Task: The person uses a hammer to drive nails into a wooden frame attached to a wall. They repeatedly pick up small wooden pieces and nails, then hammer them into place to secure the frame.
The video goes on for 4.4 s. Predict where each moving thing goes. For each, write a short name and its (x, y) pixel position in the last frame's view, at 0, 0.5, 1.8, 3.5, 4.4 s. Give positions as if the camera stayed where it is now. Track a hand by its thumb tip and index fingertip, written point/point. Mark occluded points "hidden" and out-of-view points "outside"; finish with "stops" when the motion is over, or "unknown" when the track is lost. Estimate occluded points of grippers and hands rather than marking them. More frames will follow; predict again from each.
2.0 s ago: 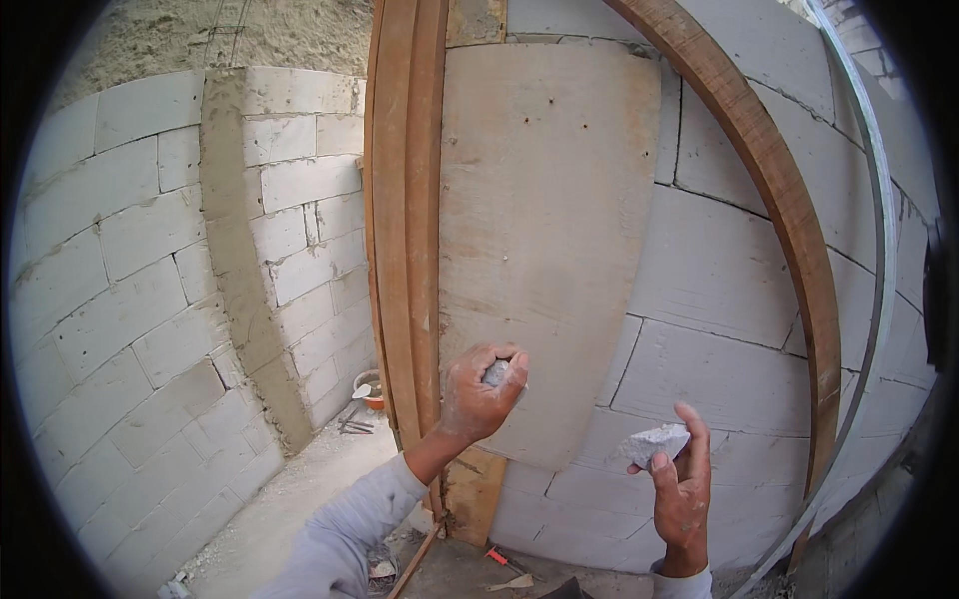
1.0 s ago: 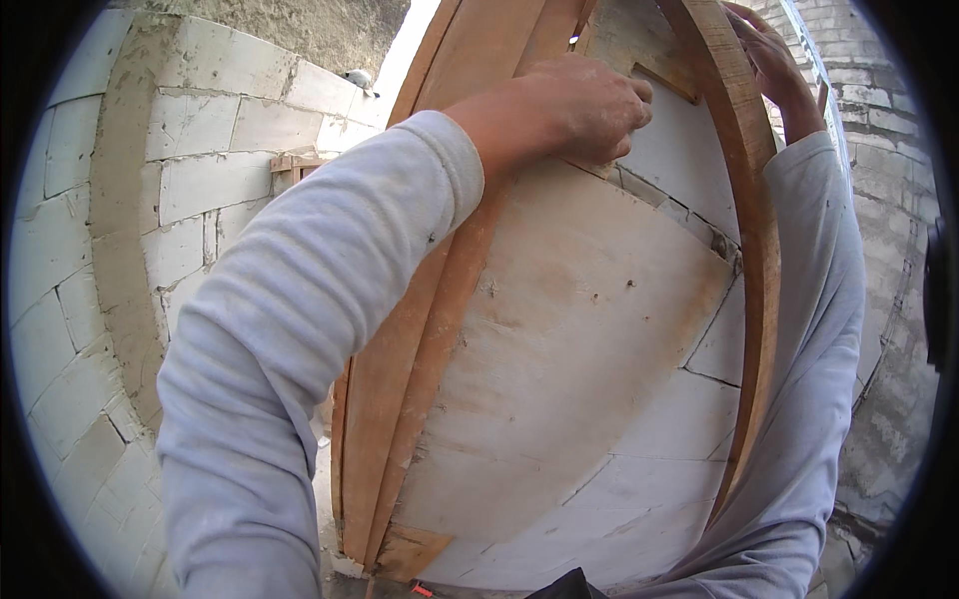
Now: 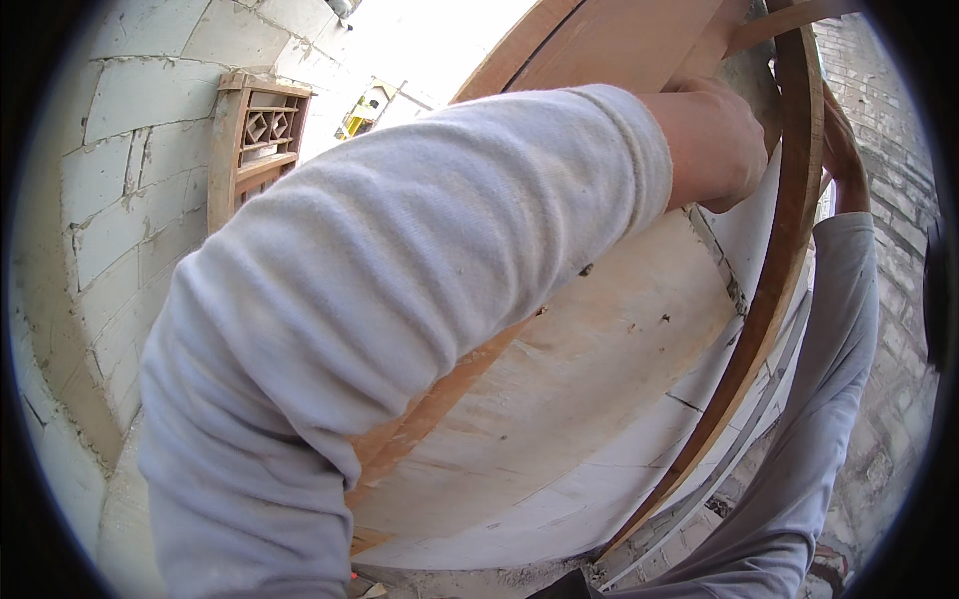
left hand: (697, 180)/(708, 164) (702, 198)/(716, 174) (698, 181)/(710, 160) (578, 508)/(599, 466) outside
right hand: (801, 86)/(794, 61) (797, 90)/(790, 67) (794, 90)/(788, 70) (862, 337)/(854, 290) outside/(463, 587)

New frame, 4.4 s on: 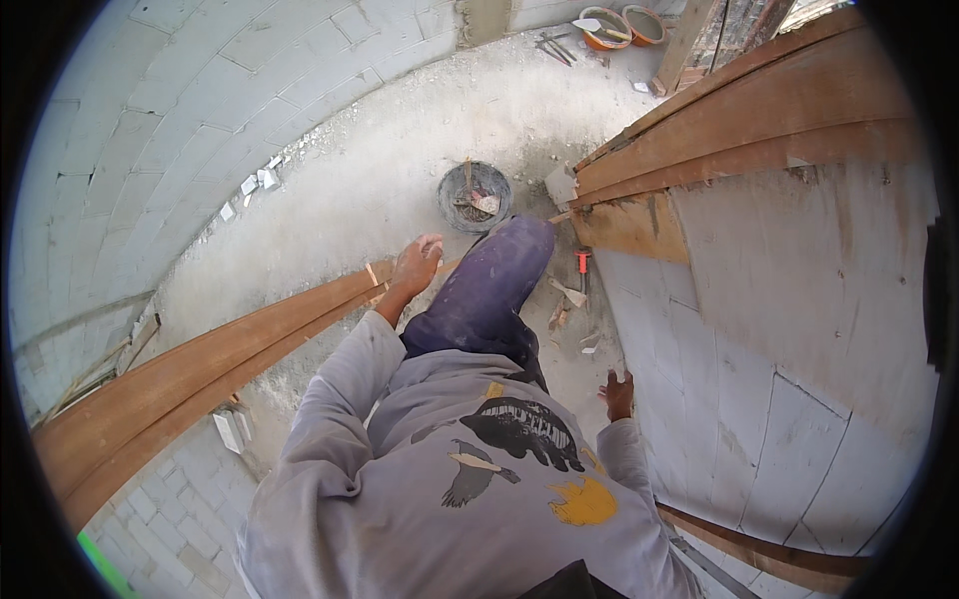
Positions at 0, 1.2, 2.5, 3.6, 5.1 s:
left hand: (441, 247)/(441, 241) (364, 54)/(366, 63) (617, 87)/(623, 98) (679, 84)/(678, 90) (655, 44)/(647, 43)
right hand: (609, 371)/(622, 369) (624, 150)/(628, 179) (555, 174)/(545, 195) (504, 52)/(497, 59) (545, 75)/(540, 80)

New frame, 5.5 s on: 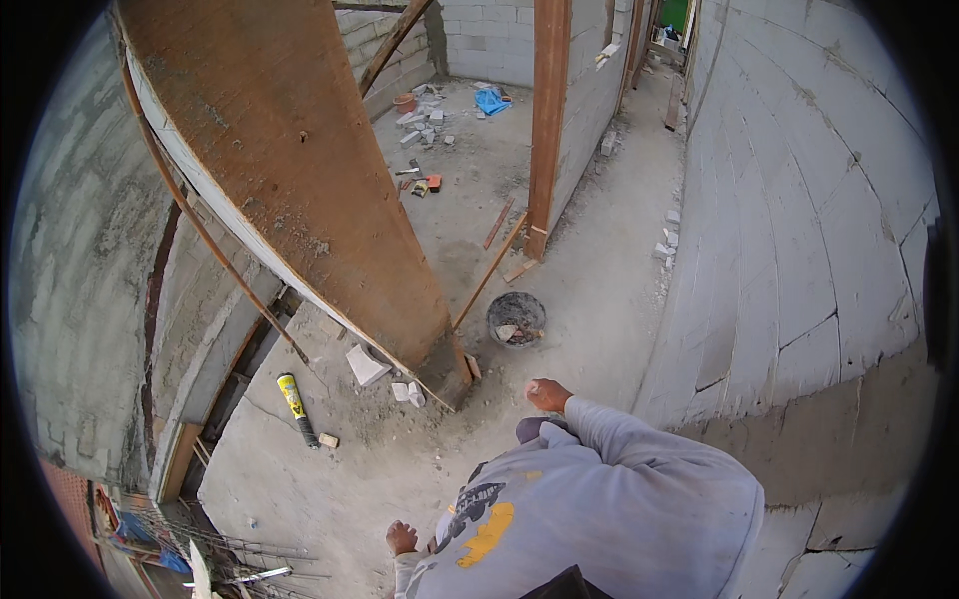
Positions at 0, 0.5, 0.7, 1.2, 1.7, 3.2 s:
left hand: (415, 525)/(409, 519) (465, 495)/(455, 489) (507, 472)/(502, 470) (537, 342)/(538, 349) (598, 177)/(595, 182) (634, 90)/(632, 92)
right hand: (525, 398)/(525, 395) (583, 382)/(584, 385) (617, 343)/(615, 346) (675, 237)/(671, 242) (690, 240)/(688, 245) (686, 101)/(686, 104)

